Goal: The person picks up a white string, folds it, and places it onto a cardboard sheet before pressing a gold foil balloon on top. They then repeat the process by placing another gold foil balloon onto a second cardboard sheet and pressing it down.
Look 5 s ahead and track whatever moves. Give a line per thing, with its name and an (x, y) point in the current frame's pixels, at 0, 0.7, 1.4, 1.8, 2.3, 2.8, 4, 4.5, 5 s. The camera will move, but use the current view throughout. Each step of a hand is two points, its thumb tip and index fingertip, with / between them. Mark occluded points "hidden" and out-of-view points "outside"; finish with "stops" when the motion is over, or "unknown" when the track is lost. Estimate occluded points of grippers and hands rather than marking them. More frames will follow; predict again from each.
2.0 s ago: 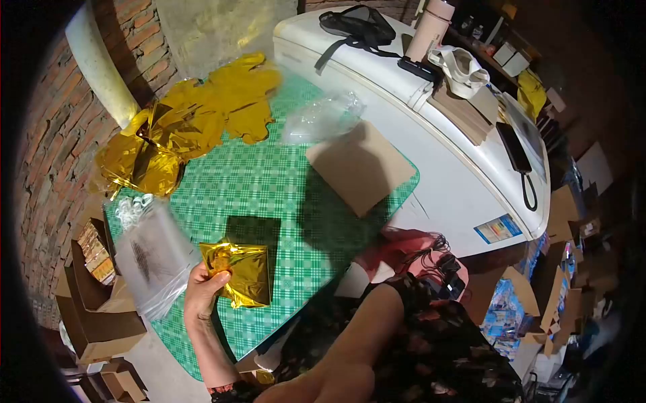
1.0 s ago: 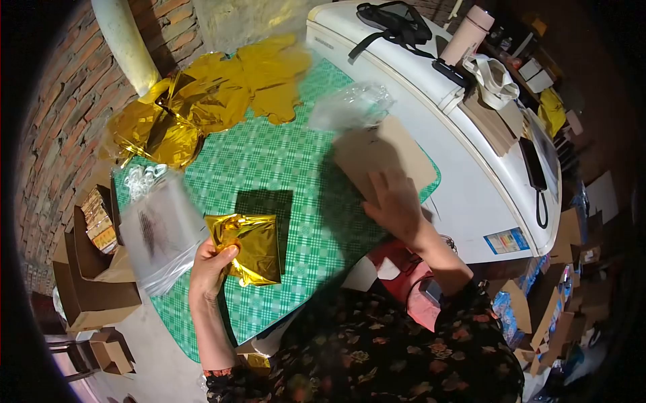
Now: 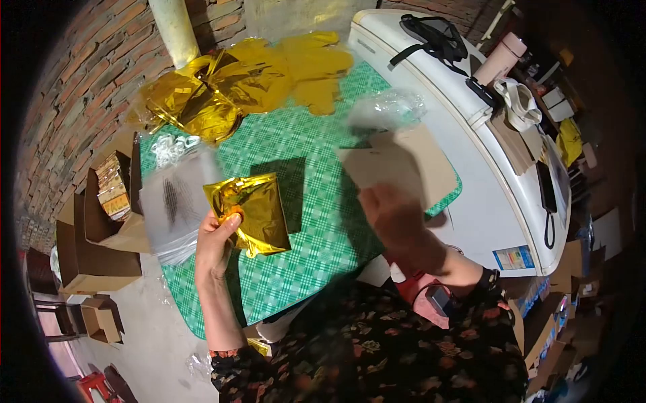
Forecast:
folded gold foil balloon: (251, 213) (184, 202) (148, 216) (152, 214) (169, 200) (147, 244) (148, 275) (148, 273) (150, 279)
tan cardboard sheet: (382, 187) (287, 206) (303, 211) stops
white string: hidden hidden hidden (194, 132) (303, 144) (443, 116) (310, 204) (315, 204) (305, 206)
left hand: (236, 214)/(234, 200) (170, 214)/(170, 203) (138, 234)/(140, 219) (141, 232)/(144, 219) (158, 215)/(154, 203) (139, 258)/(134, 244) (138, 293)/(136, 277) (143, 289)/(140, 274) (144, 296)/(141, 283)
right hand: (366, 206)/(367, 199) (321, 206)/(308, 162) (209, 134)/(207, 134) (200, 126)/(200, 128) (316, 137)/(316, 134) (470, 111)/(467, 102) (319, 202)/(322, 198) (268, 171)/(275, 165) (246, 118)/(252, 119)

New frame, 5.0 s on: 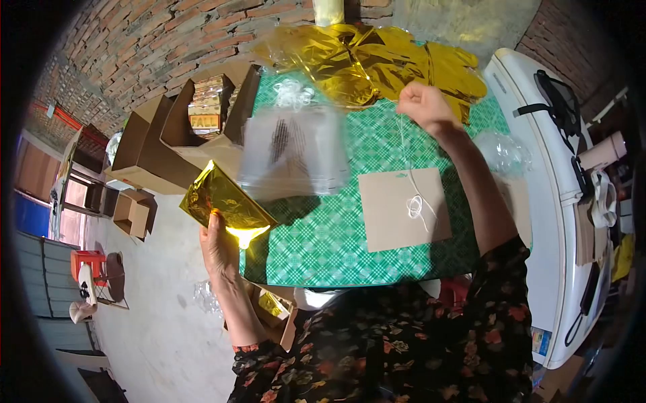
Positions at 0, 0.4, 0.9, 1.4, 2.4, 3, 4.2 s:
folded gold foil balloon: (226, 204) (219, 205) (217, 208) (220, 208) (244, 203) (252, 208) (278, 203)
white string: (414, 206) (412, 205) (402, 200) (400, 192) (409, 192) (401, 196) (409, 207)
left hand: (212, 215)/(213, 202) (205, 218)/(205, 202) (203, 220)/(204, 206) (205, 220)/(206, 205) (230, 213)/(230, 198) (238, 218)/(238, 202) (264, 210)/(259, 196)
right hand: (396, 103)/(399, 107) (401, 42)/(398, 45) (380, 13)/(375, 12) (340, 98)/(338, 97) (454, 189)/(457, 186) (410, 196)/(411, 187) (433, 208)/(430, 199)

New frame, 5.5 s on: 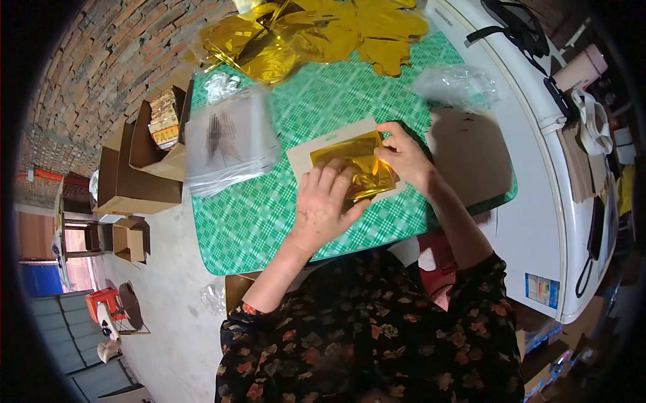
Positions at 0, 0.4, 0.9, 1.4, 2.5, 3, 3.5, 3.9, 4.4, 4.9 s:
folded gold foil balloon: (353, 167) (347, 164) (347, 164) (348, 165) (347, 167) (345, 208) stops
tan cardboard sheet: (346, 165) (346, 171) (344, 168) (346, 167) (347, 169) (342, 210) stops
left hand: (362, 198)/(351, 167) (317, 159)/(311, 139) (363, 179)/(354, 145) (368, 181)/(358, 145) (371, 177)/(361, 142) (364, 225)/(364, 186) unknown
right hand: (375, 149)/(377, 131) (370, 146)/(373, 126) (368, 147)/(369, 129) (385, 150)/(381, 135) (389, 132)/(374, 115) (398, 197)/(390, 179) (388, 230)/(383, 203) (386, 232)/(381, 203) (383, 229)/(378, 197) (381, 226)/(376, 198)

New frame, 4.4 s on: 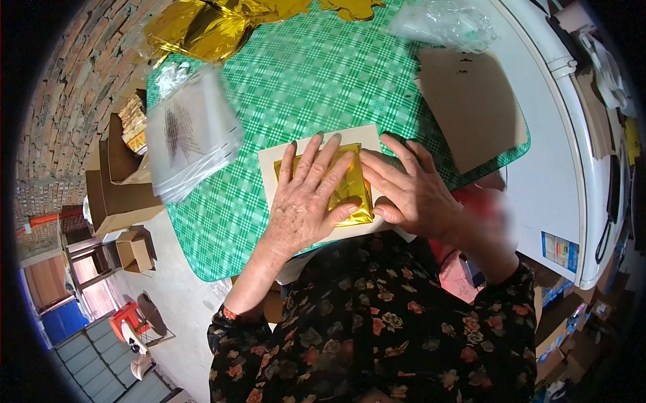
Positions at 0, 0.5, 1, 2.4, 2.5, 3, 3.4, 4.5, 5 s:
right hand: (378, 205)/(366, 167) (375, 202)/(364, 168) (373, 200)/(362, 173) (370, 196)/(361, 173) (369, 196)/(361, 172) (376, 204)/(370, 166) (380, 221)/(371, 195) (381, 226)/(372, 208) (380, 227)/(373, 211)

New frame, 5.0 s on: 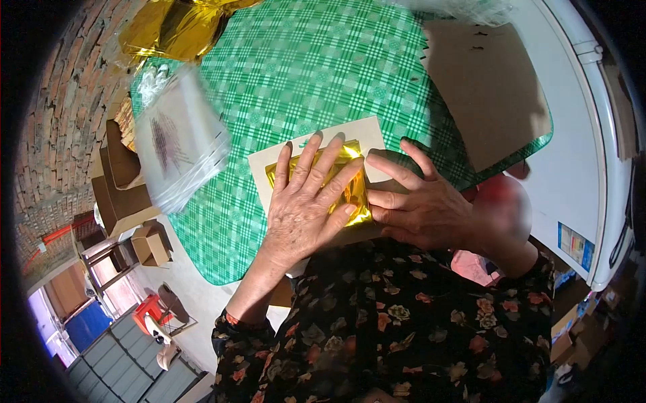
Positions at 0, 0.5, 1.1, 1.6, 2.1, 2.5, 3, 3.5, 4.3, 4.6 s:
right hand: (386, 232)/(378, 215) (391, 238)/(381, 223) (389, 233)/(375, 210) (383, 234)/(374, 211) (387, 240)/(380, 215) (380, 241)/(380, 218) (380, 224)/(381, 205) (385, 223)/(377, 197) (387, 224)/(372, 194) (390, 221)/(377, 196)

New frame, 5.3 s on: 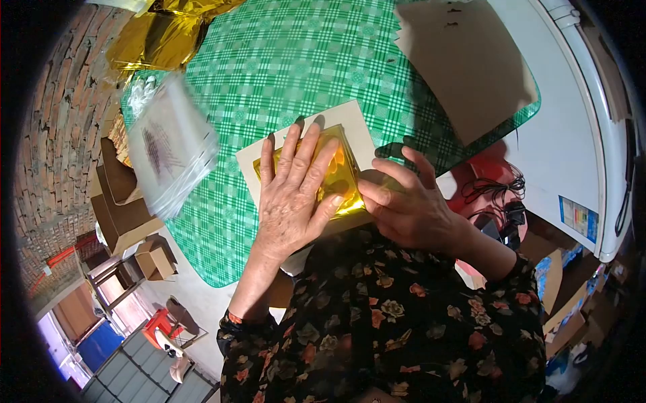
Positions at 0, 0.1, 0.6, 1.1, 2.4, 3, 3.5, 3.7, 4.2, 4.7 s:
folded gold foil balloon: (310, 175) (310, 175) (310, 175) (310, 176) (308, 179) (307, 180) (302, 175) (300, 181) (297, 192) (302, 186)
left hand: (344, 193)/(331, 140) (342, 193)/(330, 141) (337, 193)/(340, 152) (347, 193)/(349, 154) (351, 200)/(352, 159) (344, 192)/(351, 156) (344, 194)/(342, 148) (343, 200)/(332, 141) (248, 190)/(234, 155) (267, 201)/(255, 166)
right hand: (376, 216)/(366, 197) (373, 217)/(366, 196) (373, 221)/(364, 202) (372, 222)/(364, 204) (371, 220)/(354, 202) (363, 225)/(359, 206) (312, 234)/(299, 185) (292, 202)/(291, 135) (284, 206)/(280, 147) (287, 203)/(276, 153)

